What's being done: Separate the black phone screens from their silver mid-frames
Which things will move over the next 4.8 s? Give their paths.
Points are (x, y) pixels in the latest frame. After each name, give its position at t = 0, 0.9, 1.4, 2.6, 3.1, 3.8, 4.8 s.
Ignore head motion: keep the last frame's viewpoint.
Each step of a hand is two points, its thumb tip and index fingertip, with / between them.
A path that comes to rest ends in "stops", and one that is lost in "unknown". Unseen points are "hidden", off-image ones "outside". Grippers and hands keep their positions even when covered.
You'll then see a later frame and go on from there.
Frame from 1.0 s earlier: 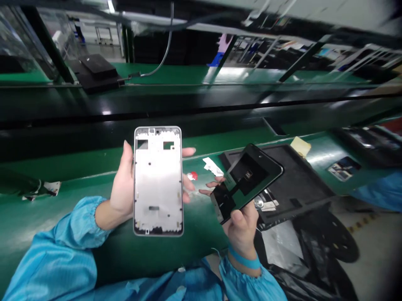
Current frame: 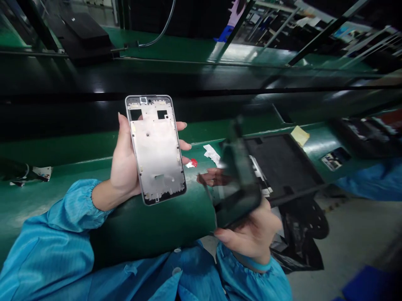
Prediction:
silver phone mid-frame: (156, 149) (159, 148) (176, 156) (180, 197) (181, 195) (162, 156) (155, 154)
black phone screen: (234, 177) (186, 162) (184, 154) (186, 201) (186, 200) (180, 161) (158, 154)
left hand: (118, 107)/(180, 120) (144, 134)/(152, 80) (190, 156)/(178, 112) (185, 150)/(205, 168) (191, 165)/(203, 167) (131, 103)/(159, 112) (104, 104)/(142, 110)
right hand: (208, 231)/(208, 175) (182, 206)/(192, 164) (176, 189)/(182, 148) (216, 164)/(174, 175) (201, 167)/(191, 184) (182, 184)/(164, 199) (145, 198)/(154, 215)

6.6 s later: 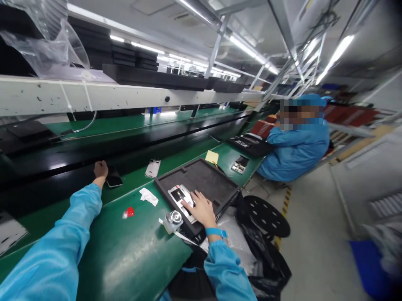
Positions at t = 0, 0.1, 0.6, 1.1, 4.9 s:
black phone screen: (113, 178) (117, 176) (123, 172) stops
silver phone mid-frame: (153, 168) (153, 168) (160, 165) (146, 156) (90, 219)
black phone screen: (183, 201) (183, 201) (186, 203) (185, 201) (184, 190)
left hand: (112, 155)/(110, 156) (116, 158)/(111, 158) (165, 170)/(160, 163) (148, 152)/(146, 151) (14, 204)/(69, 193)
right hand: (184, 202)/(189, 194) (185, 202)/(190, 196) (189, 201)/(191, 198) (186, 206)/(190, 198) (199, 190)/(207, 204)

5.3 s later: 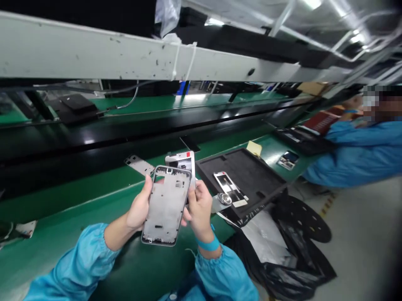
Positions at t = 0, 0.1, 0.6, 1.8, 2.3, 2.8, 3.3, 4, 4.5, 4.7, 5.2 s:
silver phone mid-frame: (166, 206) (169, 204) (187, 197) (150, 177) (157, 198) (144, 183) (143, 177) (145, 172) (149, 173) (153, 177) (160, 184)
black phone screen: (182, 171) (185, 173) (192, 175) (158, 151) (179, 175) (194, 185) (177, 191) (177, 188) (175, 185) (168, 187) (163, 182)
left hand: (147, 171)/(189, 193) (153, 174)/(190, 194) (173, 208)/(194, 182) (126, 155)/(164, 164) (129, 165)/(181, 185) (117, 155)/(164, 157) (120, 161)/(137, 141) (137, 169)/(135, 143) (144, 167)/(141, 143) (150, 169)/(144, 146) (165, 174)/(156, 155)
right hand: (189, 182)/(186, 189) (192, 182)/(188, 183) (219, 183)/(208, 169) (173, 186)/(175, 190) (195, 181)/(174, 181) (204, 198)/(171, 193) (181, 220)/(178, 187) (178, 218)/(174, 180) (174, 220)/(171, 180) (171, 217)/(168, 182) (163, 209)/(161, 174)

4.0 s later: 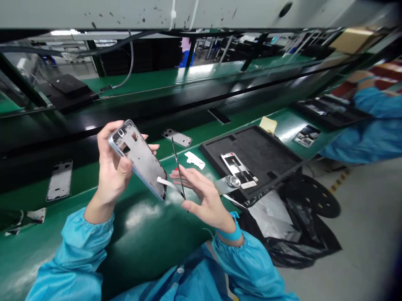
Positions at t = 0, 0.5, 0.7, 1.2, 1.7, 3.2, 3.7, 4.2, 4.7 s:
silver phone mid-frame: (139, 159) (145, 159) (150, 163) (158, 171) (153, 175) (149, 172) (147, 169) (156, 173) (183, 199)
black phone screen: (179, 173) (177, 170) (169, 172) (165, 167) (155, 175) (151, 173) (148, 171) (159, 175) (194, 204)
left hand: (127, 156)/(125, 125) (137, 153)/(133, 125) (144, 154)/(138, 128) (163, 159)/(153, 138) (140, 147)/(157, 143) (140, 140)/(140, 136) (127, 137)/(135, 136) (140, 139)/(156, 140) (193, 165)/(195, 171)
right hand: (180, 205)/(175, 165) (176, 207)/(172, 165) (173, 204)/(169, 167) (164, 196)/(161, 159) (160, 192)/(160, 163) (162, 195)/(170, 210) (144, 206)/(151, 214) (177, 182)/(162, 194) (209, 173)/(190, 189)

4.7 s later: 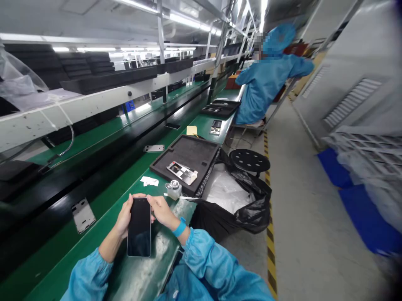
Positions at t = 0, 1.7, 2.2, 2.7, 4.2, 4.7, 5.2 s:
black phone screen: (139, 226) hidden hidden (142, 158) stops
silver phone mid-frame: (154, 148) (154, 148) (145, 154) (118, 174) (109, 263) (105, 294) (109, 273)
black phone screen: (182, 172) (181, 166) (179, 170) (184, 177) (111, 222) (96, 245) (96, 255)
right hand: (146, 195)/(146, 214) (178, 177)/(181, 164) (176, 178)/(180, 166) (182, 180)/(186, 174) (110, 229)/(112, 231) (106, 226)/(103, 224) (97, 231)/(105, 234)

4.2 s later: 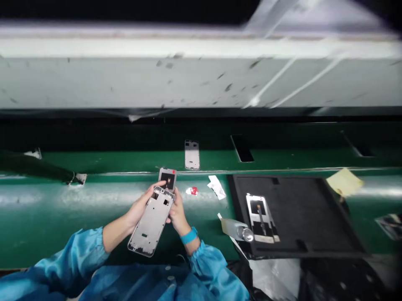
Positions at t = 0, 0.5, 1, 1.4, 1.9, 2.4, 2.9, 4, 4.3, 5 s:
silver phone mid-frame: (151, 221) (141, 243) (150, 235) (122, 239) (104, 298) (118, 277) (118, 220) (120, 243) (122, 226) (130, 286)
black phone screen: (167, 184) (154, 207) (152, 220) (133, 195) (131, 232) (155, 223) (158, 253) (136, 224) (128, 225) (130, 286)
left hand: (157, 184)/(165, 180) (146, 230)/(159, 204) (151, 245)/(163, 221) (107, 213)/(135, 186) (71, 255)/(137, 209) (85, 227)/(139, 196) (71, 194)/(106, 166) (116, 225)/(123, 197) (114, 226)/(127, 193) (116, 248)/(153, 235)
right hand: (164, 191)/(162, 187) (172, 209)/(166, 192) (167, 218)/(167, 214) (196, 182)/(198, 190) (195, 182)/(197, 187) (160, 250)/(154, 236) (163, 288)/(158, 245) (128, 266)/(143, 206) (122, 248)/(133, 211) (150, 257)/(140, 241)

